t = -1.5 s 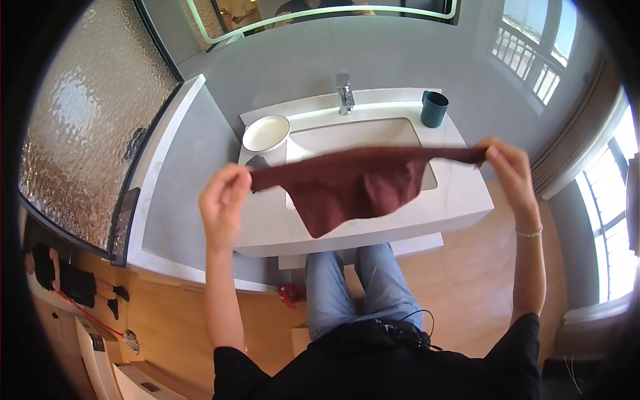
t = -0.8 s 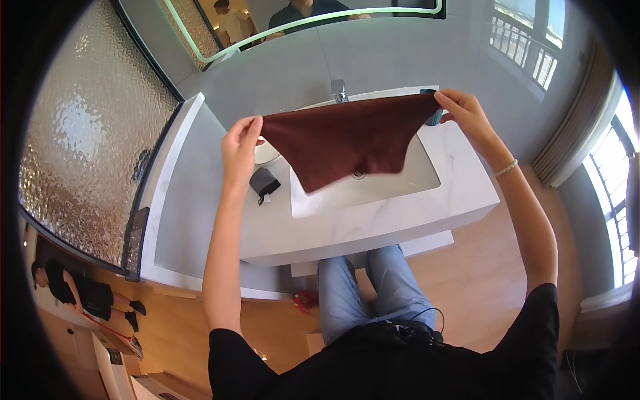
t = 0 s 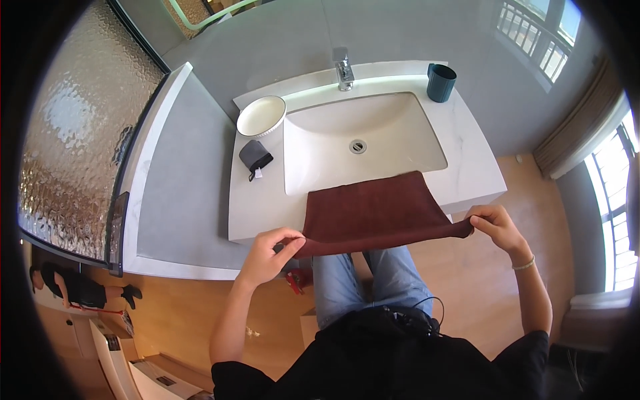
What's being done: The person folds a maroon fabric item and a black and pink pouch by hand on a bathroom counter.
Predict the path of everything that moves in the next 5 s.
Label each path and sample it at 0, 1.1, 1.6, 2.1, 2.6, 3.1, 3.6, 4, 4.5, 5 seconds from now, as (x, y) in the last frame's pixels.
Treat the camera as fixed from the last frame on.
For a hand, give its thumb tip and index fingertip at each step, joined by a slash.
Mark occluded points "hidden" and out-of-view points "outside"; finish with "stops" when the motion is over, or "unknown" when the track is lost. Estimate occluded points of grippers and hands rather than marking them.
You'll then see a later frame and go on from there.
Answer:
maroon cloth: (374, 215) (373, 211) (372, 161) (371, 193) (371, 207) (369, 201) (364, 161) (366, 189) (364, 200) (367, 200)
left hand: (301, 242)/(301, 240) (323, 211)/(318, 203) (280, 164)/(279, 157) (308, 177)/(300, 176) (308, 219)/(304, 212) (299, 191)/(297, 188) (265, 152)/(262, 148) (305, 176)/(301, 174) (305, 221)/(306, 217) (312, 216)/(308, 211)
right hand: (470, 219)/(468, 226) (424, 197)/(425, 189) (461, 138)/(468, 131) (425, 164)/(425, 163) (436, 205)/(434, 200) (439, 176)/(439, 173) (465, 130)/(460, 126) (424, 159)/(423, 158) (429, 206)/(426, 202) (433, 208)/(428, 204)

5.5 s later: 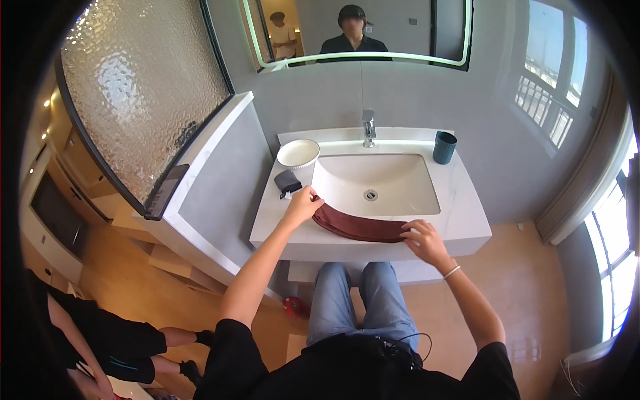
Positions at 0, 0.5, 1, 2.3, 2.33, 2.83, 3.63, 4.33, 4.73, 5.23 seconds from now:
maroon cloth: (359, 228) (372, 230) (360, 226) stops
left hand: (325, 200)/(316, 197) (358, 218)/(353, 211) (356, 221)/(354, 214) (319, 189)/(325, 197) (314, 189)/(320, 197) (329, 233)/(309, 221) (324, 238)/(316, 218) (315, 239)/(314, 234) (309, 236)/(309, 233) (313, 247)/(312, 242)
right hand: (408, 240)/(405, 236) (400, 245)/(395, 239) (371, 234)/(361, 221) (393, 201)/(392, 209) (398, 199)/(396, 208) (406, 223)/(414, 209) (405, 224)/(407, 209) (410, 232)/(410, 227) stops

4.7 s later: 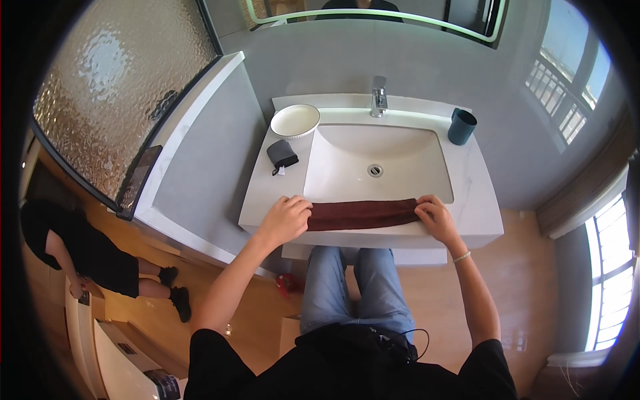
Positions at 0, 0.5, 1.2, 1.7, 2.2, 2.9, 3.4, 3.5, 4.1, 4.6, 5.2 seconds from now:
maroon cloth: (361, 214) (367, 214) (359, 213) (357, 221) (358, 220) (357, 219) (343, 214) (339, 216) (341, 220) (337, 233) (326, 235)
left hand: (304, 219)/(305, 216) (309, 233)/(307, 226) (309, 205)/(302, 204) (349, 212)/(346, 198) (339, 210)/(334, 205) (336, 219)/(328, 225) (340, 218)/(340, 211) (337, 216)/(336, 210) (333, 211)/(330, 213) (330, 241)/(319, 222) (320, 243)/(309, 217)
right hand: (418, 211)/(419, 210) (417, 215)/(419, 214) (417, 201)/(419, 196) (370, 210)/(370, 201) (380, 211)/(382, 204) (380, 211)/(390, 214) (344, 225)/(347, 216) (342, 234)/(342, 221) (348, 228)/(354, 211) (343, 246)/(345, 222) (340, 248)/(338, 217)

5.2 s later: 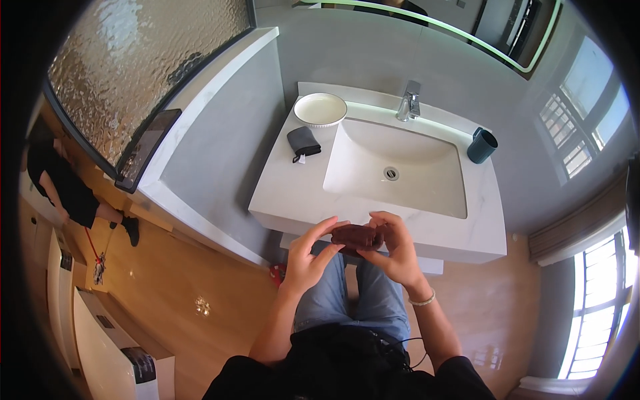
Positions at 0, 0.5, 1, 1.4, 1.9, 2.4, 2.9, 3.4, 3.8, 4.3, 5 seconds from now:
maroon cloth: (356, 237) (339, 248) (280, 189) stops
gray and pink cloth with black trim: (303, 142) (303, 142) (303, 142) (316, 140) (386, 177) (400, 204) (391, 220) (395, 240) (401, 239) (428, 238) (407, 224)
left hand: (341, 243)/(335, 215) (329, 241)/(326, 236) (274, 171)/(262, 165) (303, 143)/(299, 143) (385, 128)/(390, 137) (397, 197)/(391, 189) (365, 205)/(384, 204) (386, 229)/(368, 203) (373, 226)/(380, 222) (393, 243)/(392, 234) (366, 190)/(363, 187)
right hand: (361, 251)/(366, 219) (354, 263)/(355, 244) (351, 285)/(347, 283) (364, 284)/(360, 283) (411, 193)/(411, 166) (409, 200)/(409, 184) (430, 221)/(424, 216) (409, 240)/(413, 229) (450, 225)/(439, 218) (466, 227)/(455, 228) (452, 219)/(450, 219)

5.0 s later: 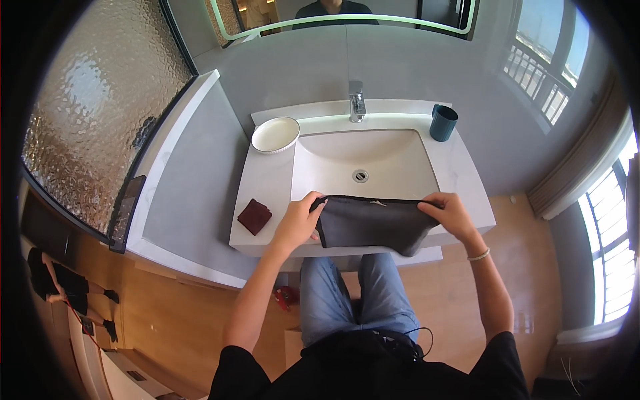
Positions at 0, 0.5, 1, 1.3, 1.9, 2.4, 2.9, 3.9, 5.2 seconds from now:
gray and pink cloth with black trim: (373, 223) (371, 212) (366, 216) (366, 218) (365, 210) (350, 230) (346, 226) stops
left hand: (323, 202)/(322, 199) (324, 183)/(321, 179) (308, 215)/(315, 206) (317, 230)/(320, 215) (328, 206)/(319, 204) (313, 222)/(305, 217) (307, 209)/(303, 212) (308, 242)/(307, 231) (349, 224)/(340, 204)
right hand: (420, 205)/(421, 205) (406, 183)/(407, 179) (414, 217)/(412, 211) (412, 240)/(410, 231) (416, 205)/(416, 203) (397, 214)/(399, 206) (395, 244)/(393, 225) (407, 214)/(401, 206) (359, 226)/(362, 203)

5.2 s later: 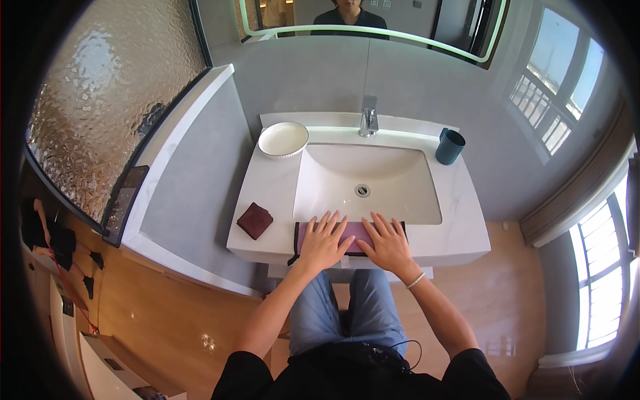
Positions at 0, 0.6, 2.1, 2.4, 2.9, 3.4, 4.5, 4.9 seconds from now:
gray and pink cloth with black trim: (352, 237) (351, 238) (366, 239) (371, 240) stops
left hand: (351, 237)/(344, 216) (302, 233)/(284, 235) (348, 236)/(344, 219) (351, 241)/(346, 223) (350, 227)/(353, 217) (364, 233)/(368, 223) (360, 236)/(363, 226) (362, 232)/(358, 226)
right hand: (361, 240)/(366, 218) (388, 273)/(393, 258) (387, 312)/(386, 313) (415, 261)/(419, 262) (400, 237)/(410, 232) (399, 236)/(408, 222) (366, 250)/(375, 231) (365, 253)/(371, 235)

